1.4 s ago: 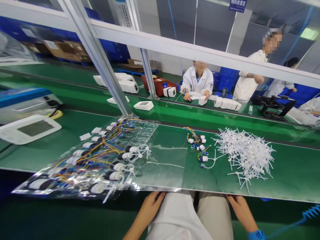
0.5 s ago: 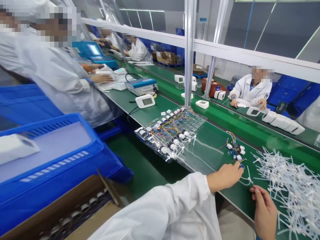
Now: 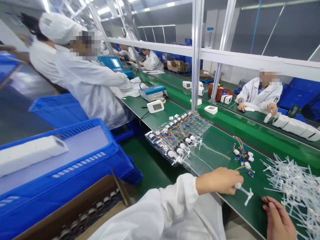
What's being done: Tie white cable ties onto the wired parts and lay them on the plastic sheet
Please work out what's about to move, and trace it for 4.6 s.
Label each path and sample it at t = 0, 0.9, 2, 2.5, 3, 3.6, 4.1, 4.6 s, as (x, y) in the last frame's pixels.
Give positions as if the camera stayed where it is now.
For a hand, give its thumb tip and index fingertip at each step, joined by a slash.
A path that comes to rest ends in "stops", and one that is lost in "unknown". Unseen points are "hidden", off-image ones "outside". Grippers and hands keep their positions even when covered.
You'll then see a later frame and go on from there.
wired mini pump with white tie: (238, 185) (194, 132) (196, 133) (195, 134) (196, 134) stops
left hand: (235, 192)/(238, 188) (193, 134)/(195, 133) (194, 134)/(198, 133) (195, 136)/(197, 134) unknown
right hand: (269, 202)/(267, 199) (270, 203)/(267, 202) (270, 204)/(267, 201) (271, 204)/(267, 201) (270, 203)/(265, 200) (256, 199)/(251, 192) (261, 199)/(255, 193) (264, 201)/(256, 194)

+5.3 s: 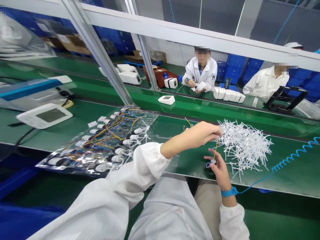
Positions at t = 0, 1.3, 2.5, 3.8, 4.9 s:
wired mini pump with valve: (213, 161) (201, 159) (202, 157) (199, 157) (199, 158)
white cross-shaped tie: hidden hidden (233, 139) (204, 154) (213, 153)
left hand: (217, 136)/(220, 139) (199, 165)/(207, 162) (199, 164)/(202, 162) (197, 160)/(202, 156) (200, 161)/(203, 156)
right hand: (209, 162)/(212, 150) (208, 163)/(207, 155) (231, 137)/(233, 136) (205, 158)/(206, 156) (204, 156)/(207, 156)

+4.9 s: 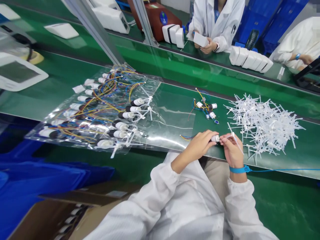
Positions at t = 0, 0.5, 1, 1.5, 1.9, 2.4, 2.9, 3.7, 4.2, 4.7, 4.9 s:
white cross-shaped tie: (233, 135) (233, 136) (232, 138) (229, 137) (230, 136) (229, 137) (227, 139) (228, 139) (225, 140) (230, 141) (230, 141)
left hand: (216, 141)/(219, 136) (216, 141)/(218, 138) (216, 141)/(219, 135) (216, 141)/(217, 140) (216, 141)/(216, 141) (215, 141)/(215, 139) (216, 141)/(215, 140) (216, 142)/(214, 139) (215, 142)/(213, 141) (218, 143)/(216, 140) (217, 142)/(217, 140)
right hand: (221, 138)/(224, 137) (222, 138)/(223, 137) (221, 138)/(222, 138) (219, 139)/(220, 139) (219, 139)/(219, 140) (219, 139)/(218, 139) (218, 140)/(217, 140) (219, 140)/(219, 140) (217, 141)/(216, 142) (221, 141)/(220, 140) (221, 141)/(220, 140)

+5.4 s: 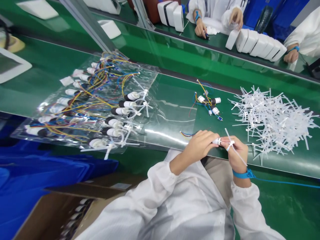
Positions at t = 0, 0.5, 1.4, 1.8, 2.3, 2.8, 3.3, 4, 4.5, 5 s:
wired mini pump with valve: (217, 141) (211, 131) (213, 129) stops
white cross-shaped tie: (231, 143) (226, 132) (228, 128) (227, 126) (226, 124) (227, 128) stops
left hand: (219, 144)/(218, 143) (212, 133)/(215, 127) (214, 139)/(217, 137) (215, 140)/(216, 137) (216, 140)/(218, 139) (216, 141)/(217, 138) (215, 139)/(216, 137) (216, 142)/(216, 142) (214, 142)/(215, 142) (214, 140)/(215, 141)
right hand: (221, 142)/(221, 143) (227, 137)/(229, 131) (228, 136)/(228, 130) (223, 137)/(222, 130) (222, 137)/(223, 130) (222, 136)/(224, 135) (222, 139)/(224, 137) (220, 141)/(223, 138) (219, 139)/(222, 138) (217, 139)/(219, 136)

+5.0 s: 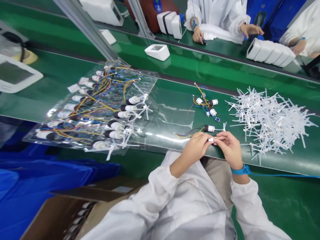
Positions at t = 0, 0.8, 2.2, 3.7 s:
wired mini pump with valve: (210, 129) (210, 129) (209, 128) (217, 130)
left hand: (212, 141)/(213, 142) (211, 140)/(213, 142) (209, 138)/(211, 142) (213, 138)/(214, 135)
right hand: (215, 140)/(216, 137) (214, 141)/(213, 143) (214, 140)/(212, 141) (216, 136)/(216, 133)

